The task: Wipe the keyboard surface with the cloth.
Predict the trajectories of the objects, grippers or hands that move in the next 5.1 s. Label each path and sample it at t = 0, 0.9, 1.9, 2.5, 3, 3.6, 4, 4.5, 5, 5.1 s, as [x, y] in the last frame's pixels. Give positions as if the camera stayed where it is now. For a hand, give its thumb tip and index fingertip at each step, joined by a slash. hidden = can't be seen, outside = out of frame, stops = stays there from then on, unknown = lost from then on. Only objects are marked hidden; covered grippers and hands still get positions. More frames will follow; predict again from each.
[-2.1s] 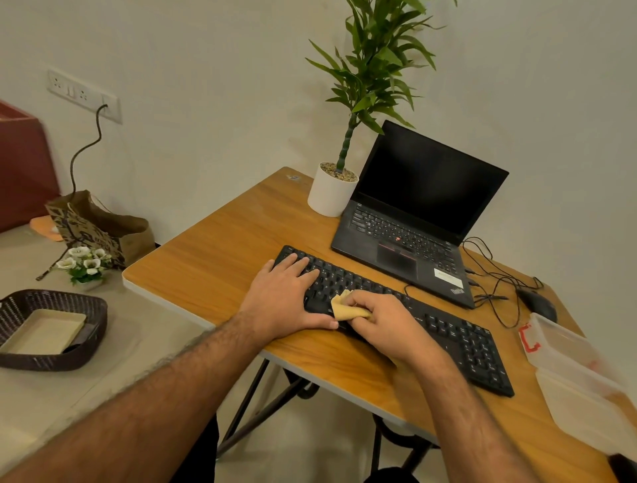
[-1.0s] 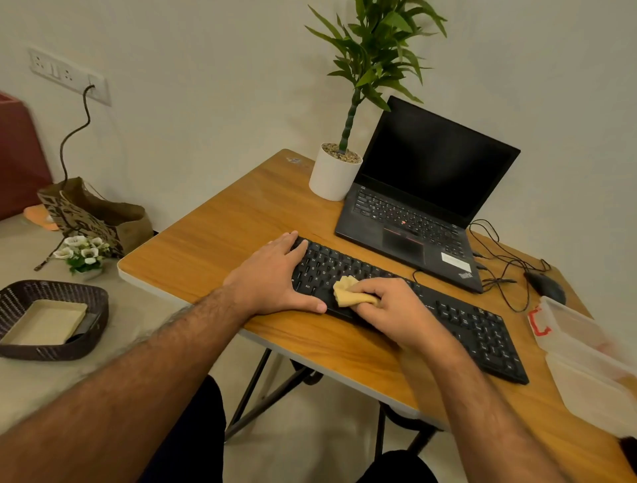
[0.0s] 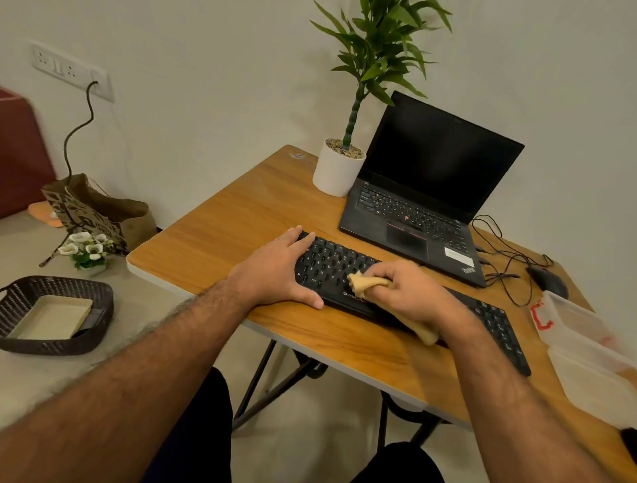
yellow cleaning cloth: [368, 286] [326, 264] [354, 265] [330, 249] [329, 241] [341, 242] [322, 240] [321, 239] [322, 238] [302, 228]
left hand: [324, 308]/[312, 230] [326, 306]/[312, 231] [328, 308]/[314, 231] [329, 301]/[306, 228] [324, 297]/[296, 229] [321, 294]/[295, 230] [320, 295]/[297, 231] [319, 294]/[297, 232] [310, 292]/[294, 233] [310, 292]/[292, 233]
right hand: [361, 290]/[352, 290] [328, 266]/[318, 261] [352, 268]/[342, 267] [335, 256]/[320, 249] [335, 247]/[322, 238] [343, 250]/[334, 247] [326, 242]/[312, 238] [329, 241]/[313, 237] [318, 226]/[306, 230] [309, 232]/[294, 225]

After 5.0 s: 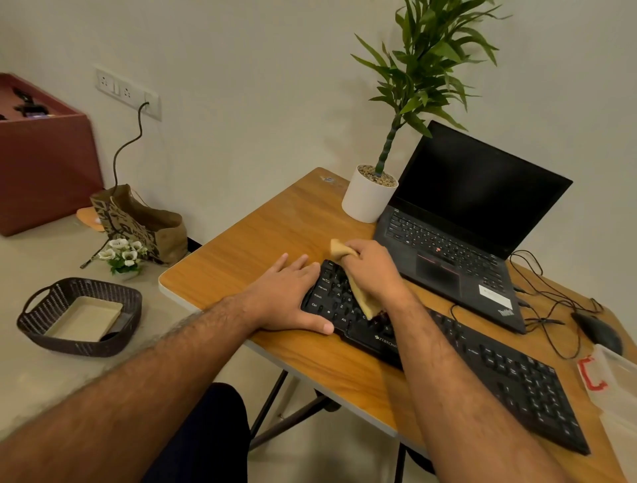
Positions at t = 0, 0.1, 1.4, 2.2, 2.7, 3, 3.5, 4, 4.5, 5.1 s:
yellow cleaning cloth: [350, 269] [330, 257] [330, 277] [329, 282] [334, 294] [330, 296] [348, 292] [322, 298] [326, 309] [332, 281]
left hand: [335, 326]/[321, 261] [334, 327]/[319, 261] [335, 327]/[330, 264] [333, 323]/[327, 269] [332, 322]/[323, 270] [332, 321]/[325, 270] [332, 320]/[325, 271] [330, 319]/[326, 272] [327, 314]/[326, 270] [332, 317]/[327, 267]
right hand: [347, 257]/[334, 259] [337, 262]/[322, 253] [339, 282]/[320, 269] [335, 287]/[316, 278] [344, 297]/[324, 289] [338, 299]/[318, 289] [352, 293]/[332, 288] [331, 300]/[310, 287] [331, 314]/[311, 313] [337, 288]/[323, 280]

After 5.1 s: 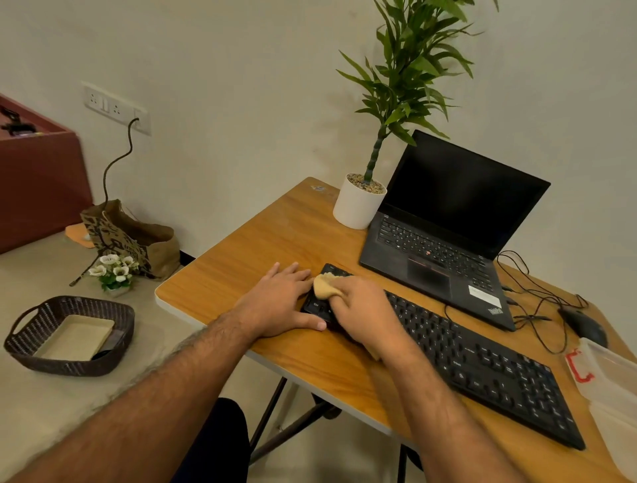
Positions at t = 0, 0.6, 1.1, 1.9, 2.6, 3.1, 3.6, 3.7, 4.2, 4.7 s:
yellow cleaning cloth: [326, 287] [350, 332] [340, 267] [324, 311] [386, 356] [460, 406] [559, 416] [591, 445] outside outside
black external keyboard: [435, 349] [434, 346] [438, 348] [437, 347] [437, 347] [434, 346] [421, 342] stops
left hand: [328, 323]/[321, 273] [327, 324]/[319, 274] [325, 321]/[312, 270] [320, 321]/[311, 252] [352, 325]/[330, 260] [415, 338]/[408, 311] [544, 371]/[540, 382] [558, 389]/[566, 401] outside outside
right hand: [331, 293]/[318, 287] [357, 342]/[337, 326] [339, 257]/[326, 256] [336, 319]/[313, 306] [393, 363]/[369, 347] [460, 407]/[439, 395] [540, 396]/[552, 362] [587, 418]/[607, 388] outside outside

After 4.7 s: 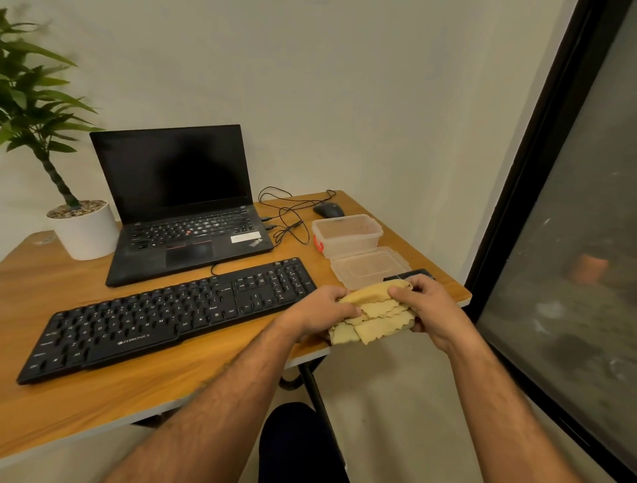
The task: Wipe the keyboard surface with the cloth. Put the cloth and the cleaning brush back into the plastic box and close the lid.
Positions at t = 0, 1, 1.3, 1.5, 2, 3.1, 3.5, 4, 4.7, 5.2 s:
yellow cleaning cloth: [372, 313] [366, 301] [355, 302] [355, 302] [355, 302] [355, 302] [355, 302] [355, 302] [355, 302] [356, 280]
black external keyboard: [181, 315] [181, 315] [181, 315] [185, 312] [197, 307] [196, 288] [194, 286] [192, 286] [181, 293] [181, 293]
left hand: [362, 310]/[360, 309] [353, 295]/[350, 277] [316, 281]/[313, 269] [247, 292]/[244, 278] [126, 359]/[120, 329] [138, 325]/[135, 305] [134, 324]/[128, 298] [136, 323]/[127, 297] [340, 285]/[332, 270] [342, 263]/[349, 265]
right hand: [388, 289]/[396, 290] [389, 281]/[385, 274] [356, 259]/[365, 256] [277, 296]/[281, 271] [225, 319]/[211, 287] [241, 294]/[252, 268] [236, 292]/[248, 266] [236, 294]/[248, 261] [363, 260]/[372, 248] [395, 262]/[397, 271]

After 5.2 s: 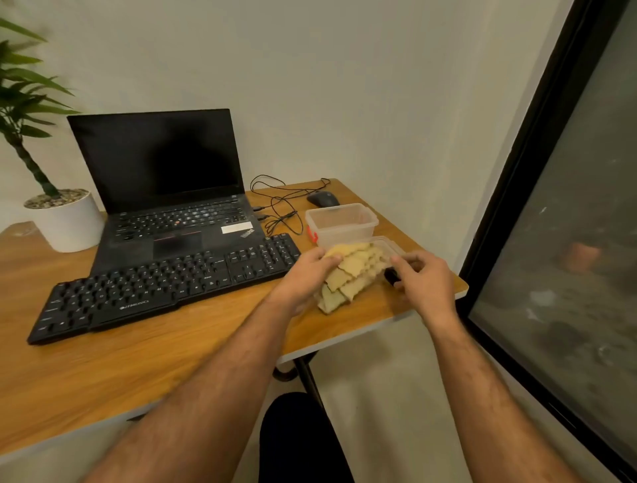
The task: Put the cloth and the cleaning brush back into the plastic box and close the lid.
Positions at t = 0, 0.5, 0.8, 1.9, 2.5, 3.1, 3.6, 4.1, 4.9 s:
yellow cleaning cloth: [351, 273] [295, 246] [277, 284] [260, 246] [270, 221] [304, 236] [311, 245] [328, 226] [342, 216]
left hand: [337, 255]/[345, 257] [278, 254]/[300, 244] [231, 242]/[292, 250] [262, 208]/[266, 209] [252, 228]/[256, 203] [264, 224]/[280, 216] [277, 241]/[290, 239] [305, 226]/[306, 225] [327, 227]/[329, 216]
right hand: [392, 254]/[394, 262] [311, 228]/[306, 235] [275, 241]/[278, 257] [319, 216]/[277, 230] [294, 218]/[290, 199] [321, 222]/[307, 219] [352, 220]/[333, 227] [344, 228]/[347, 208] [357, 216]/[347, 217]

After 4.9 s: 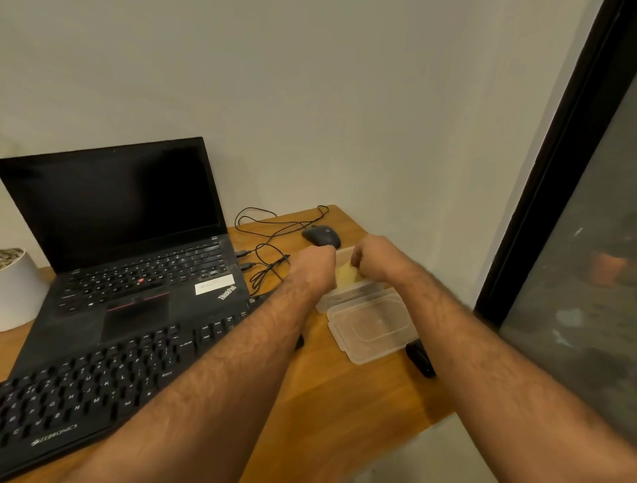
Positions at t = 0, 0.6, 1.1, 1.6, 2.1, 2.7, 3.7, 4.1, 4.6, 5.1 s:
yellow cleaning cloth: [345, 273] [349, 283] [344, 290] [349, 309] stops
black rectangular cleaning brush: [422, 359] [422, 359] [422, 359] [422, 359] [422, 359] [447, 347] [338, 287] [338, 288] [345, 292] [345, 292]
clear plastic lid: [373, 325] [373, 325] [373, 325] [373, 325] [373, 325] [373, 325] [373, 325] [373, 325] [373, 325] [394, 360]
left hand: [327, 280]/[329, 265] [321, 274]/[324, 271] [317, 274]/[320, 279] [350, 269]/[344, 271] [470, 399]/[417, 362] [427, 353]/[407, 328] [321, 295]/[312, 281] [319, 296]/[311, 281] [343, 306]/[326, 313] [331, 364]/[326, 367]
right hand: [363, 264]/[351, 263] [358, 253]/[352, 255] [361, 275]/[363, 278] [369, 256]/[365, 254] [462, 329]/[481, 336] [449, 318]/[460, 328] [363, 278]/[358, 274] [361, 279]/[357, 273] [415, 292]/[415, 291] [424, 321]/[431, 324]

